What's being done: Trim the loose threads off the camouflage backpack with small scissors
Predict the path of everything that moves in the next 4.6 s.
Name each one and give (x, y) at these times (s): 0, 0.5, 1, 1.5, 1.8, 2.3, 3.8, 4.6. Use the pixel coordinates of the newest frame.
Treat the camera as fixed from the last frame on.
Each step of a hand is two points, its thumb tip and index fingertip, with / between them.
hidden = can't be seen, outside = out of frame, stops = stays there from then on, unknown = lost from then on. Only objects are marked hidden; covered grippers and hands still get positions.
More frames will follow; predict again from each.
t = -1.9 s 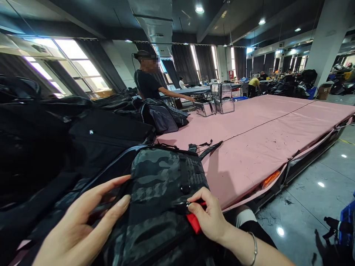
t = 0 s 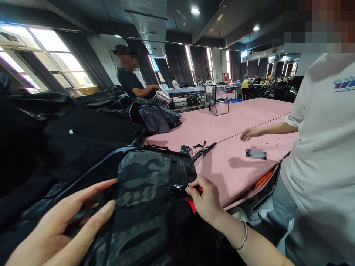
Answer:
small black scissors: (187, 189) (189, 191) (183, 190) (196, 190) (184, 199) (204, 187) (196, 195) (205, 196)
right hand: (189, 188)/(190, 191) (191, 189)/(192, 190) (174, 194)/(178, 192) (185, 192)/(185, 194) (183, 199)/(177, 202) (190, 191)/(196, 194) (191, 198)/(193, 197) (197, 198)/(199, 195)

